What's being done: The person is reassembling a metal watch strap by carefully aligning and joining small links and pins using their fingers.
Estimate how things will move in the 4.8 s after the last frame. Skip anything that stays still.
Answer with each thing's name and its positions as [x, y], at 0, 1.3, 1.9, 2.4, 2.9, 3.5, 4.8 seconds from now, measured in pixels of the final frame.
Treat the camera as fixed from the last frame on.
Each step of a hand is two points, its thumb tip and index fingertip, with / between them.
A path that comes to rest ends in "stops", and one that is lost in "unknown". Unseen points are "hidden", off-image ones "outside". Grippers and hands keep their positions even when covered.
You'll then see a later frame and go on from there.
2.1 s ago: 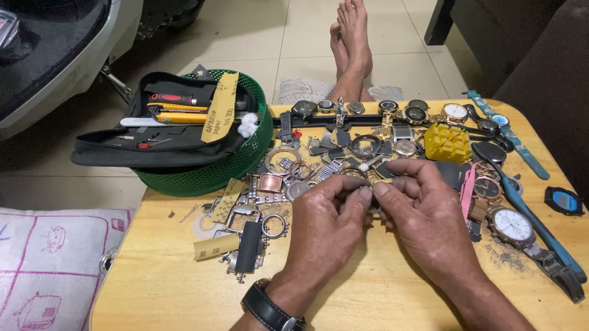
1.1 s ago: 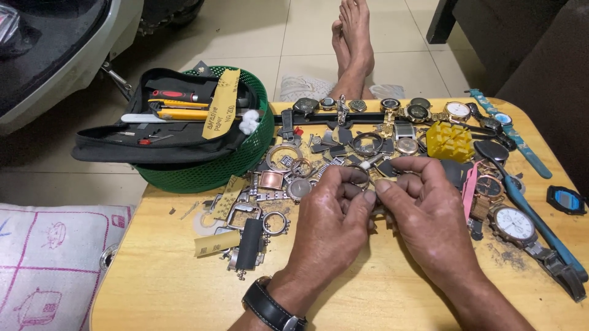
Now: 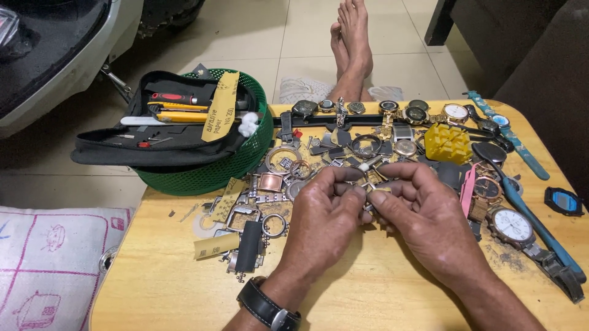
small silver metal watch case: [367, 200] [378, 199] [374, 198] [377, 201] [369, 198] [380, 203] [385, 207]
small folded piece of sandpaper: [378, 188] [381, 171] [379, 177] [380, 171] [376, 184] [382, 171] [382, 169]
left hand: [361, 196]/[362, 179] [369, 198]/[373, 199] [365, 195]/[372, 191] [370, 196]/[374, 201] [365, 194]/[371, 190] [375, 199]/[379, 199] [378, 203]/[382, 205]
right hand: [380, 203]/[384, 173] [391, 184]/[397, 164] [386, 192]/[392, 166] [391, 184]/[395, 168] [382, 198]/[383, 167] [393, 185]/[396, 167] [392, 183]/[396, 166]

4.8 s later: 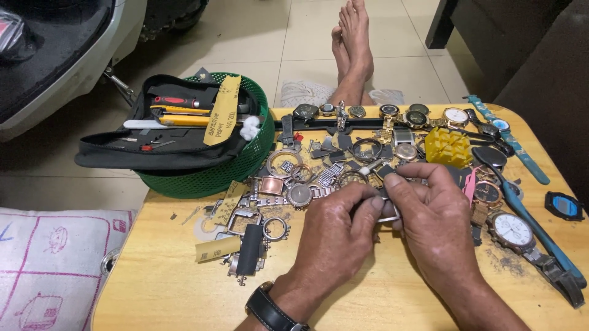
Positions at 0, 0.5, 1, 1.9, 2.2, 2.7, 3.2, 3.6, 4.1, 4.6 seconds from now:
small silver metal watch case: [386, 211] [384, 207] [379, 202] [377, 200] [379, 202] [376, 203] [377, 207] [368, 202] [368, 201] [373, 199]
small folded piece of sandpaper: [383, 173] [384, 173] [385, 179] [383, 174] [383, 174] [381, 180] [381, 175] [378, 191] [379, 190] [382, 176]
left hand: [378, 207]/[383, 208] [375, 204]/[378, 206] [370, 200]/[374, 198] [373, 207]/[374, 191] [376, 205]/[377, 194] [371, 201]/[373, 191] [374, 204]/[372, 198] [362, 195]/[361, 192] [362, 196]/[359, 192] [364, 197]/[367, 191]
right hand: [393, 187]/[396, 170] [391, 188]/[396, 170] [393, 190]/[393, 173] [391, 189]/[396, 173] [391, 186]/[396, 171] [389, 192]/[394, 168] [385, 185]/[388, 171] [381, 202]/[381, 174] [383, 205]/[385, 173] [390, 192]/[394, 175]

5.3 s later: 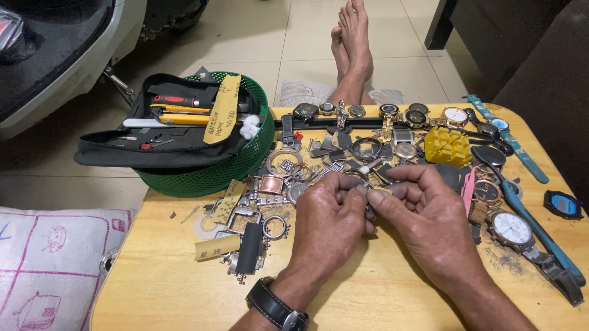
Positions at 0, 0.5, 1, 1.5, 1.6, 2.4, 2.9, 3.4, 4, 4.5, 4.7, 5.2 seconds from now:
small silver metal watch case: [369, 201] [369, 199] [369, 199] [370, 202] [372, 201] [379, 204] [377, 204] [382, 207] [364, 195] [367, 196] [373, 197] [376, 200]
small folded piece of sandpaper: [379, 188] [379, 189] [374, 185] [378, 187] [379, 181] [381, 174] [380, 175] [381, 173] [374, 188] [376, 180] [380, 173] [380, 178]
left hand: [362, 196]/[366, 189] [364, 196]/[367, 190] [362, 196]/[364, 187] [365, 197]/[367, 191] [365, 199]/[367, 191] [368, 196]/[370, 176] [365, 197]/[363, 175] [372, 201]/[372, 178] [359, 195]/[358, 181] [360, 194]/[365, 179] [367, 199]/[367, 188] [368, 195]/[374, 197]
right hand: [379, 203]/[388, 175] [377, 204]/[386, 175] [377, 201]/[376, 189] [375, 201]/[386, 176] [379, 195]/[387, 178] [387, 190]/[392, 172] [384, 193]/[391, 172] [387, 185]/[391, 171] [378, 203]/[380, 184] [382, 196]/[383, 175] [389, 191]/[390, 177] [388, 193]/[390, 171]

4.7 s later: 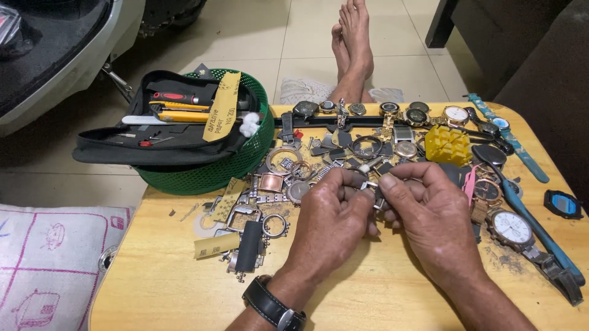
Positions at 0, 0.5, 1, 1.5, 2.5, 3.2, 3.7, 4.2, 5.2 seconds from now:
small silver metal watch case: [374, 195] [377, 198] [378, 200] [377, 199] [376, 198] [376, 197] [385, 199] [379, 197] [379, 197]
left hand: [369, 197]/[368, 186] [369, 192]/[375, 195] [371, 197]/[374, 194] [368, 196]/[371, 192] [368, 195]/[373, 195] [368, 194]/[373, 189] [377, 198]/[376, 199] [372, 197]/[382, 186] [374, 202]/[376, 184]

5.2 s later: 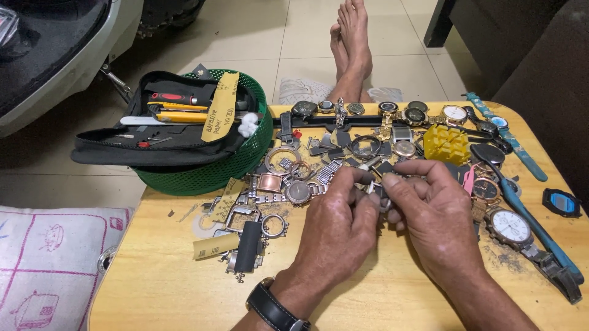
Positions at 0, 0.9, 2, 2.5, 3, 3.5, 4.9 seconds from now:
left hand: [372, 201]/[374, 183] [371, 197]/[369, 180] [370, 197]/[370, 178] [371, 197]/[373, 179] [368, 195]/[373, 189] [364, 195]/[371, 189] [370, 197]/[375, 196]
right hand: [394, 185]/[397, 169] [388, 191]/[394, 166] [389, 190]/[397, 163] [386, 189]/[393, 167] [387, 184]/[391, 175] [384, 189]/[385, 183] [390, 183]/[392, 176]

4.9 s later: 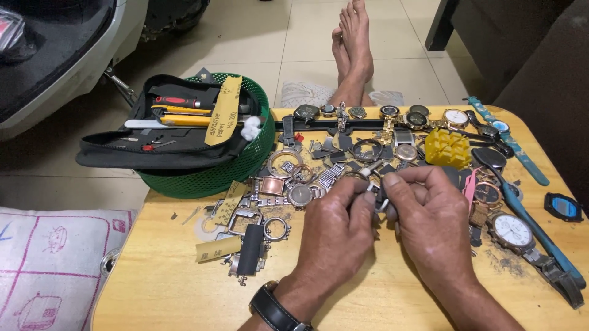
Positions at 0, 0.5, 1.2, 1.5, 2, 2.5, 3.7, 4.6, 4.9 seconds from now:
small silver metal watch case: [378, 198] [381, 198] [367, 194] [368, 193] [374, 194] [376, 197] [364, 196] [373, 194] [372, 193]
small folded piece of sandpaper: [383, 173] [385, 171] [374, 183] [375, 180] [383, 171] [382, 172] [366, 182] [378, 174] [378, 175]
left hand: [371, 201]/[376, 199] [370, 200]/[377, 200] [364, 196]/[358, 164] [364, 194]/[349, 156] [369, 197]/[375, 178] [373, 200]/[379, 184] [363, 195]/[361, 172] [368, 197]/[371, 175] [368, 198]/[367, 171]
right hand: [390, 187]/[393, 180] [392, 184]/[394, 179] [379, 196]/[381, 188] [381, 191]/[385, 184] [389, 183]/[391, 177] [389, 184]/[391, 179] [376, 195]/[379, 189] [385, 187]/[385, 182] [385, 187]/[387, 186]

